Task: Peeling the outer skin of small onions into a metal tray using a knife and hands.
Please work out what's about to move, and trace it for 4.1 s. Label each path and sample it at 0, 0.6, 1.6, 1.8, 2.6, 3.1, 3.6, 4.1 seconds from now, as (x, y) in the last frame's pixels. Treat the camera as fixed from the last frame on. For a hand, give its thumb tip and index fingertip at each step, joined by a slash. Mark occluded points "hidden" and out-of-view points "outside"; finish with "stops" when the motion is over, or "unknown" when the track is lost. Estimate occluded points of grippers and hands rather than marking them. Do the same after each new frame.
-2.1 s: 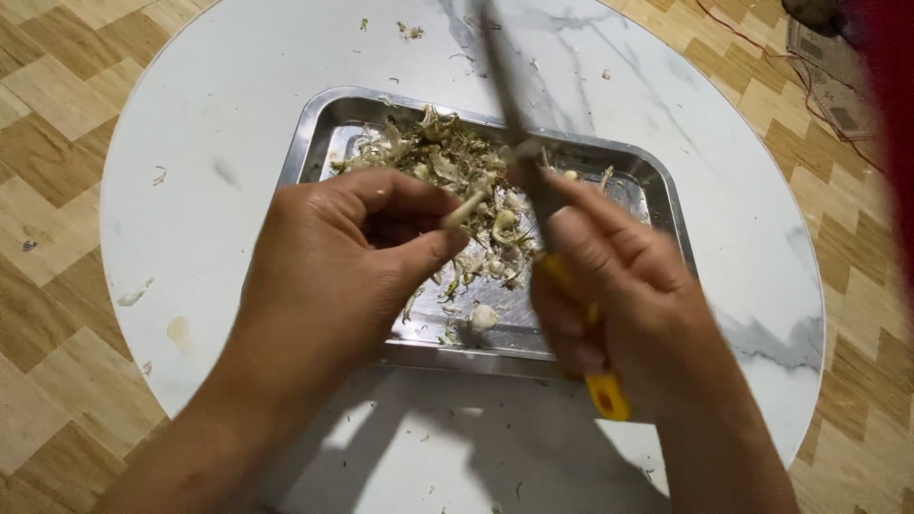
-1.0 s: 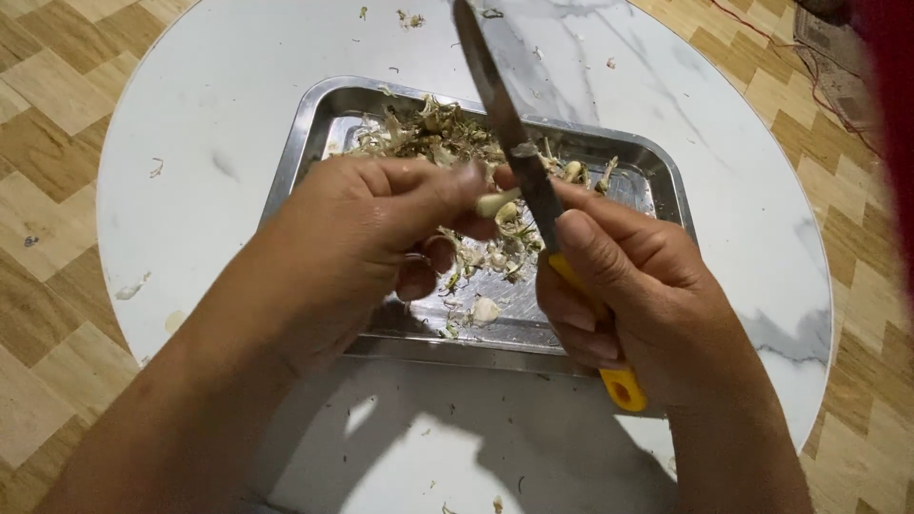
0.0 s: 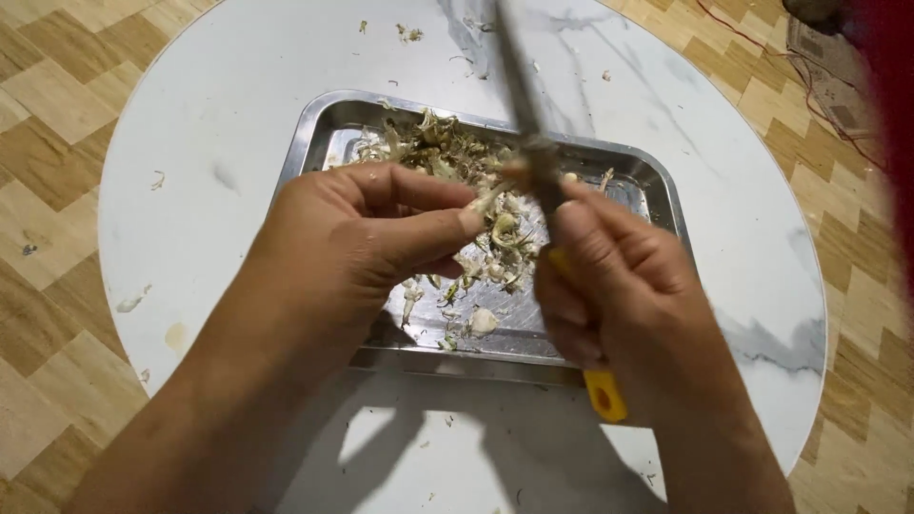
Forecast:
yellow-handled knife: (548, 197) (503, 213) (516, 198) (506, 208) (512, 194) (556, 194) (545, 202) (514, 218)
small pale onion: (478, 208) (485, 199) (488, 195) (480, 196) (476, 194) (504, 182) (505, 191) (475, 198)
left hand: (486, 220)/(484, 211) (487, 211)/(490, 209) (484, 200)/(492, 206) (468, 195)/(487, 202) (485, 213)/(471, 205) (444, 175)/(432, 226) (486, 202)/(521, 222) (495, 220)/(478, 194)
right hand: (568, 224)/(506, 180) (528, 251)/(485, 182) (538, 226)/(483, 168) (532, 243)/(491, 176) (541, 236)/(490, 170) (579, 215)/(519, 162) (574, 235)/(514, 186) (539, 257)/(501, 171)

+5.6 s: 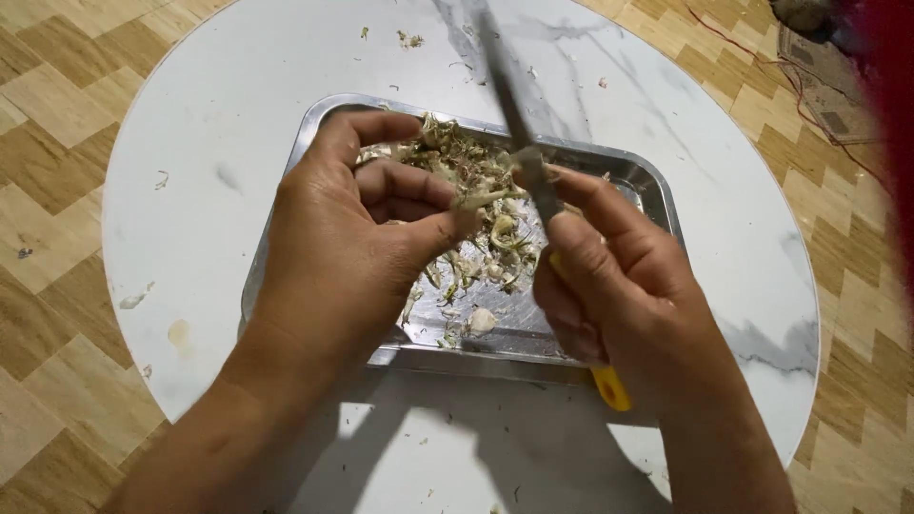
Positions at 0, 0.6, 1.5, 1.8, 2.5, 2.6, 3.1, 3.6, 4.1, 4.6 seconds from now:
yellow-handled knife: (546, 200) (501, 230) (523, 223) (568, 206) (525, 213) (521, 217) (541, 211) (514, 221) (537, 205) (518, 202)
small pale onion: (478, 201) (471, 205) (480, 203) (520, 181) (493, 195) (494, 197) (493, 200) (485, 197) (502, 186) (480, 188)
left hand: (483, 217)/(424, 141) (476, 214)/(391, 100) (482, 215)/(404, 73) (446, 240)/(453, 197) (486, 204)/(492, 193) (499, 206)/(500, 203) (503, 217)/(492, 202) (488, 213)/(477, 216) (461, 135)/(426, 238) (489, 207)/(476, 192)
right hand: (559, 233)/(515, 177) (517, 252)/(490, 228) (545, 237)/(495, 198) (581, 219)/(534, 199) (553, 260)/(506, 178) (544, 252)/(499, 183) (553, 223)/(499, 193) (528, 240)/(487, 168) (561, 219)/(511, 171) (541, 240)/(498, 165)

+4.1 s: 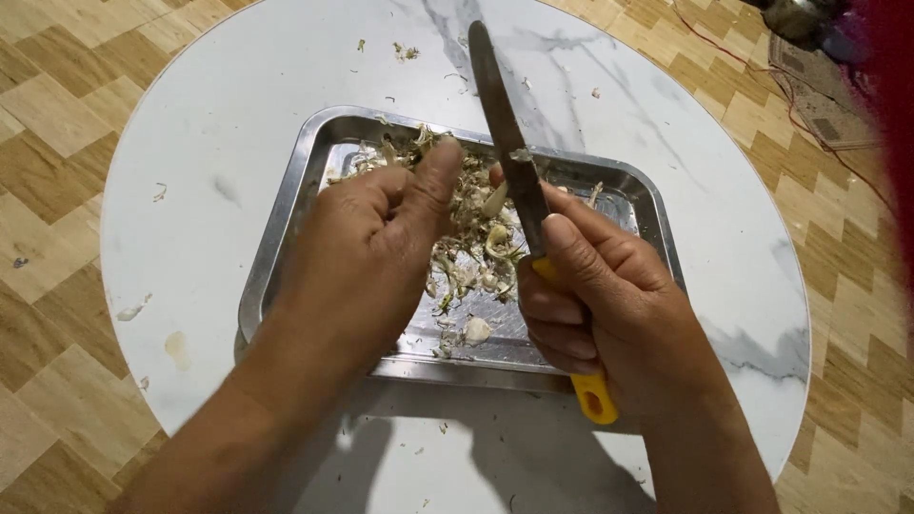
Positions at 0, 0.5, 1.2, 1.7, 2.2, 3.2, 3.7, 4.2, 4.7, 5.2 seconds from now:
yellow-handled knife: (531, 217) (512, 215) (523, 231) (556, 212) (515, 244) (530, 217) (545, 208) (554, 208) (513, 240) (510, 253)
small pale onion: (497, 198) (475, 200) (474, 206) (477, 221) (480, 224) (502, 226) (505, 220) (513, 227) (483, 207) (479, 210)
left hand: (456, 150)/(423, 250) (483, 219)/(471, 205) (480, 223)/(482, 223) (481, 221)/(487, 224) (492, 238)/(483, 216) (480, 232)/(501, 227) (428, 281)/(478, 198) (486, 226)/(513, 228) (480, 232)/(482, 214) (473, 217)/(470, 209)
right hand: (554, 231)/(505, 183) (535, 252)/(493, 178) (542, 255)/(488, 203) (572, 234)/(517, 189) (537, 270)/(503, 212) (569, 266)/(512, 198) (577, 253)/(513, 194) (590, 255)/(522, 195) (536, 276)/(512, 171) (528, 278)/(485, 197)

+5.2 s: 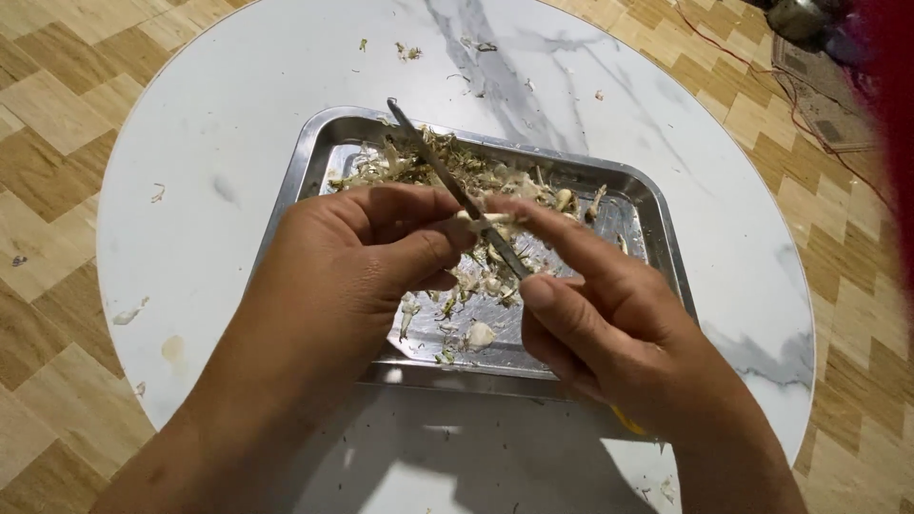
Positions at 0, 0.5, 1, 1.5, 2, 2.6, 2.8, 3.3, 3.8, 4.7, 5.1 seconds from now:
yellow-handled knife: (514, 263) (518, 262) (510, 246) (519, 238) (533, 227) (509, 249) (517, 250) (520, 254) (524, 248) (519, 255) (515, 265)
small pale onion: (483, 218) (477, 217) (480, 220) (479, 214) (476, 209) (465, 207) (466, 205) (473, 215) (470, 220) (470, 223) (463, 229)
left hand: (476, 226)/(473, 217) (477, 217)/(471, 206) (495, 236)/(491, 228) (475, 236)/(478, 216) (472, 226)/(472, 205) (463, 210)/(455, 202) (466, 218)/(461, 200) (471, 221)/(464, 205) (467, 224)/(460, 209) (466, 226)/(456, 204) (458, 226)/(455, 211)
right hand: (533, 289)/(489, 205) (535, 281)/(498, 191) (531, 267)/(482, 196) (543, 260)/(494, 187) (545, 250)/(504, 187) (548, 282)/(493, 206) (549, 277)/(495, 213) (549, 285)/(500, 212) (556, 284)/(507, 205) (550, 291)/(500, 217) (546, 292)/(483, 231)

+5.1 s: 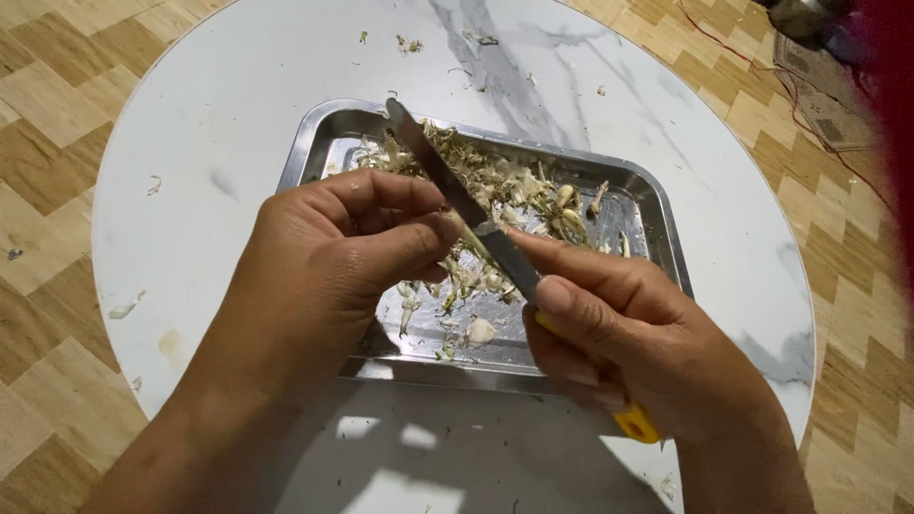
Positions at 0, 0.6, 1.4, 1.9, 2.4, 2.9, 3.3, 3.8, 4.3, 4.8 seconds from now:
yellow-handled knife: (518, 268) (519, 246) (549, 232) (526, 249) (549, 238) (540, 240) (516, 251) (511, 244) (536, 230) (540, 228)
small pale onion: (466, 231) (476, 225) (463, 201) (489, 228) (509, 222) (500, 230) (489, 248) (466, 202) (495, 208) (496, 204)
left hand: (460, 228)/(458, 213) (453, 227)/(462, 215) (446, 217)/(442, 194) (479, 231)/(480, 226) (438, 239)/(452, 184) (470, 231)/(473, 202) (503, 266)/(495, 227) (474, 212)/(478, 202) (488, 219)/(481, 217) (494, 220)/(489, 210)
right hand: (550, 297)/(486, 233) (553, 277)/(510, 231) (571, 262)/(512, 192) (554, 263)/(509, 225) (569, 250)/(504, 205) (559, 259)/(497, 214) (542, 281)/(488, 232) (538, 274)/(486, 202) (553, 258)/(515, 197) (560, 254)/(505, 204)

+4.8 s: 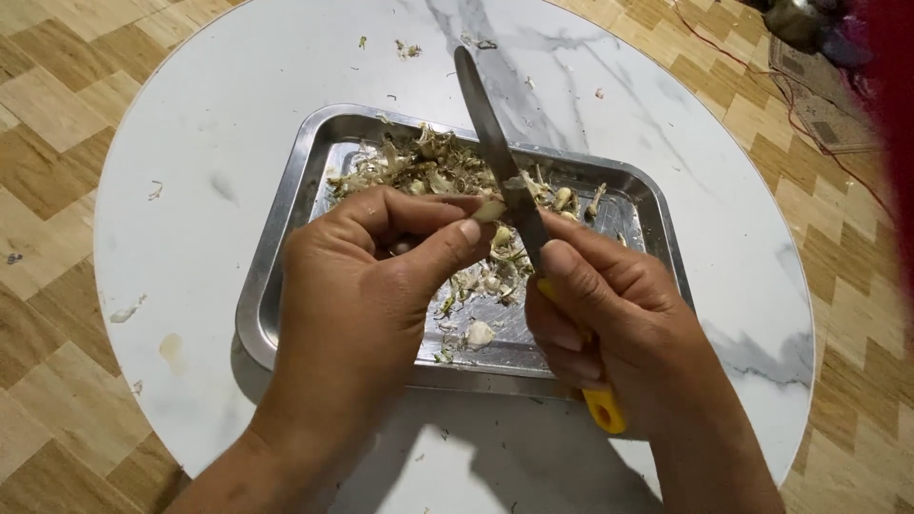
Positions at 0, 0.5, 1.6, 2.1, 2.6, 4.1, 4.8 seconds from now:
yellow-handled knife: (533, 236) (542, 239) (509, 237) (498, 250) (506, 253) (520, 234) (517, 250)
small pale onion: (488, 211) (493, 215) (480, 214) (469, 213) (468, 219) stops
left hand: (487, 228)/(482, 218) (489, 226)/(481, 225) (475, 217)/(482, 219) (461, 215)/(466, 218) (458, 220)/(463, 219) (459, 232)/(475, 227) (470, 228)/(477, 205)
right hand: (553, 261)/(498, 211) (567, 251)/(518, 236) (529, 268)/(498, 194) (514, 276)/(485, 193) (530, 280)/(489, 207) (540, 261)/(486, 209) (536, 268)/(483, 224)

